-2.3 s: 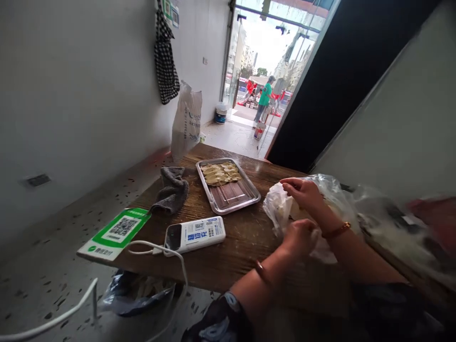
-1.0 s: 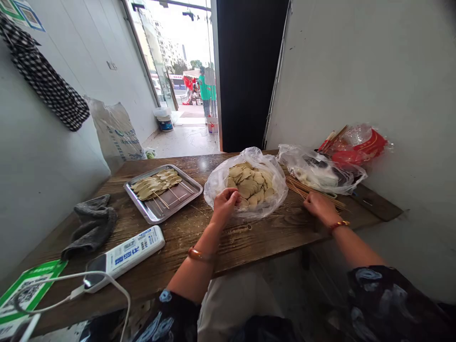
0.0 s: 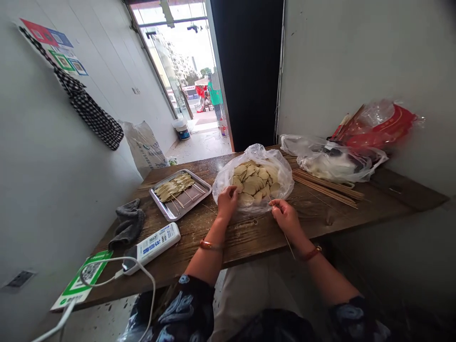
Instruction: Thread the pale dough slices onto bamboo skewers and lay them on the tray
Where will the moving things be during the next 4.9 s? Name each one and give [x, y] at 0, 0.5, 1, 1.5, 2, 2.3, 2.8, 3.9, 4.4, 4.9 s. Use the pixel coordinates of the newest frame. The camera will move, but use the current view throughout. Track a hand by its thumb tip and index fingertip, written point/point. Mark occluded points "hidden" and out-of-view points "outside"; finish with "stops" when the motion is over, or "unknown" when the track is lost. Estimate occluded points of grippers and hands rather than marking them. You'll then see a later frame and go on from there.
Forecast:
bamboo skewer: [283, 231] [284, 232] [284, 234] [282, 233] [282, 234] [282, 236] [276, 236] [259, 226] stops
left hand: [236, 191]/[237, 189] [242, 186]/[235, 182] [241, 188]/[241, 185] [242, 198]/[237, 195] [240, 199]/[239, 198] [240, 199]/[241, 198] [234, 190]/[238, 192] [236, 191]/[235, 188] [238, 192]/[237, 189] [241, 194]/[242, 191]
right hand: [273, 209]/[269, 207] [274, 209]/[269, 206] [275, 209]/[269, 207] [272, 211]/[268, 208] [271, 213]/[268, 209] [268, 213]/[266, 210] [263, 215]/[260, 207] [255, 221]/[250, 214] stops

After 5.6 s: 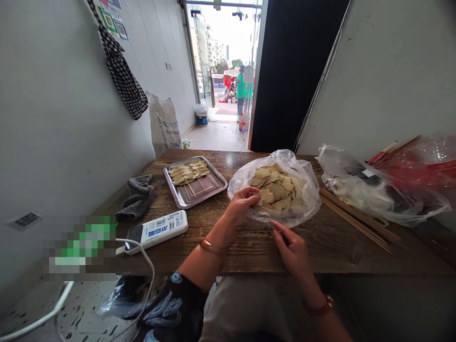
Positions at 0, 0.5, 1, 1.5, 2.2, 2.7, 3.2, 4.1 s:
bamboo skewer: [279, 237] [278, 237] [279, 237] [281, 238] [287, 241] [288, 241] [288, 241] [277, 237]
pale dough slice: [264, 197] [267, 200] [267, 200] [276, 207] [281, 211] [282, 211] [283, 211] [269, 218]
left hand: [263, 196]/[260, 193] [265, 199]/[263, 197] [263, 200]/[262, 197] [275, 209]/[271, 207] [267, 199]/[268, 199] [258, 202]/[259, 201] [259, 201]/[259, 203] [258, 192]/[255, 189]
right hand: [275, 231]/[269, 222] [275, 231]/[269, 222] [275, 230]/[270, 223] [279, 228]/[273, 226] [285, 226]/[279, 222] unknown

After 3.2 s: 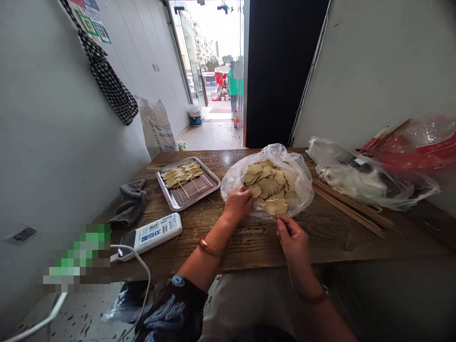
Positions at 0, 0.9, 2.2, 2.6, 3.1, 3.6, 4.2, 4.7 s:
bamboo skewer: [281, 236] [270, 233] [270, 232] [269, 232] [269, 232] [270, 232] [277, 233] [276, 232]
pale dough slice: [275, 206] [261, 214] [260, 214] [261, 214] [261, 214] [263, 214] [272, 211] [268, 213]
pale dough slice: [254, 192] [250, 194] [251, 195] [250, 195] [253, 195] [256, 195] [265, 200] [264, 201]
left hand: [252, 198]/[253, 200] [249, 190]/[247, 186] [252, 192]/[252, 192] [250, 191]/[249, 191] [253, 193]/[253, 192] [255, 197]/[255, 189] [263, 200]/[264, 200] [261, 198]/[264, 201]
right hand: [279, 221]/[274, 217] [267, 228]/[261, 225] [267, 227]/[261, 223] [267, 228]/[261, 223] [267, 227]/[262, 223] [267, 226]/[263, 224] [273, 222]/[269, 223] [273, 223]/[268, 223]

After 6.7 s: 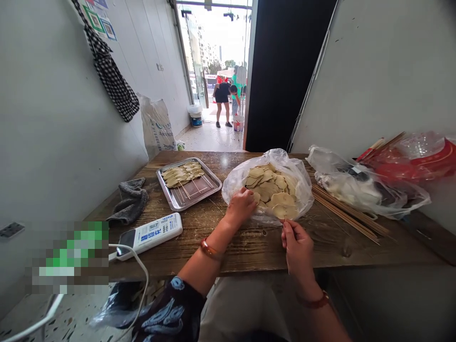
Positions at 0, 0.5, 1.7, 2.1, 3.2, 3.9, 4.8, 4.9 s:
bamboo skewer: [286, 233] [284, 231] [277, 234] [272, 234] stops
pale dough slice: [285, 212] [283, 213] [272, 223] [268, 225] stops
pale dough slice: [283, 200] [281, 202] [265, 212] [260, 215] stops
pale dough slice: hidden [252, 196] [252, 194] [247, 186] [251, 193] [253, 194] [255, 195] [256, 196]
left hand: [255, 202]/[256, 197] [250, 205]/[253, 204] [252, 194]/[251, 190] [250, 192]/[249, 188] [251, 193]/[252, 192] stops
right hand: [285, 223]/[281, 222] [283, 223]/[278, 222] [277, 234]/[272, 234] [274, 236]/[268, 237] stops

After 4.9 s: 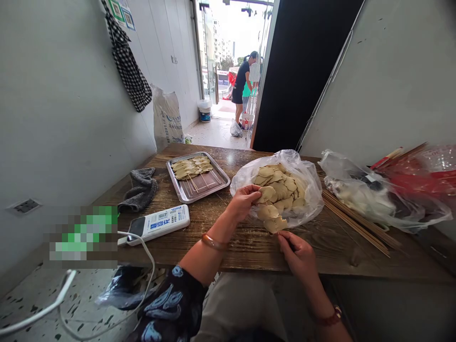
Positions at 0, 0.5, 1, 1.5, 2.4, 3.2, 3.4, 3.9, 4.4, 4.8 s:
bamboo skewer: [279, 235] [279, 234] [280, 234] [282, 232] [276, 230] [277, 237] [277, 237] [278, 236] [277, 229] [275, 226]
pale dough slice: [276, 224] [275, 225] [276, 224] [279, 221] [272, 217] [270, 221] [269, 221] [272, 220] [271, 214] [270, 212]
pale dough slice: [269, 213] [269, 213] [270, 213] [274, 211] [270, 207] [268, 210] [267, 210] [270, 210] [267, 204] [268, 201]
left hand: [265, 193]/[263, 192] [265, 192]/[261, 191] [265, 193]/[261, 193] [270, 192]/[268, 193] [269, 195]/[270, 192] [271, 198]/[271, 196] [272, 198]/[271, 197] [270, 198]/[272, 197] [262, 189]/[270, 190] [264, 191]/[270, 188]
right hand: [280, 237]/[275, 236] [280, 236]/[275, 235] [281, 235]/[275, 235] [283, 233]/[277, 232] [279, 235]/[273, 231] [276, 206]/[275, 203] [276, 208]/[276, 206] [288, 211]/[288, 205] [280, 237]/[274, 230] [277, 230]/[270, 226]

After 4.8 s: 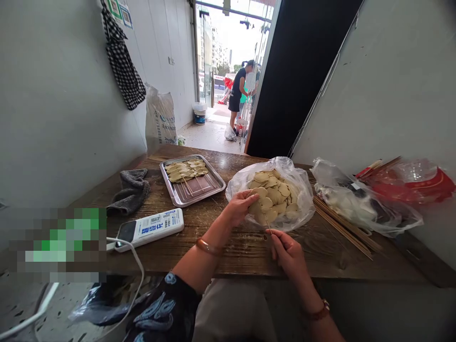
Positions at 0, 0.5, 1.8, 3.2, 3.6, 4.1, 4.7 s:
bamboo skewer: [270, 231] [271, 229] [292, 233] [277, 237] stops
pale dough slice: [266, 217] [265, 218] [289, 224] [275, 232] stops
pale dough slice: [264, 206] [265, 207] [287, 214] [269, 221] stops
pale dough slice: [259, 196] [262, 196] [284, 203] [264, 212] stops
pale dough slice: hidden hidden [258, 200] [253, 193] [252, 193] [254, 193] [256, 195]
left hand: [261, 196]/[266, 193] [265, 199]/[269, 196] [257, 206]/[258, 200] [253, 194]/[251, 190] [253, 193]/[251, 188] [252, 194]/[253, 189] [258, 195]/[256, 194]
right hand: [272, 234]/[265, 231] [273, 231]/[266, 230] [294, 235]/[285, 231] [281, 243]/[274, 241] stops

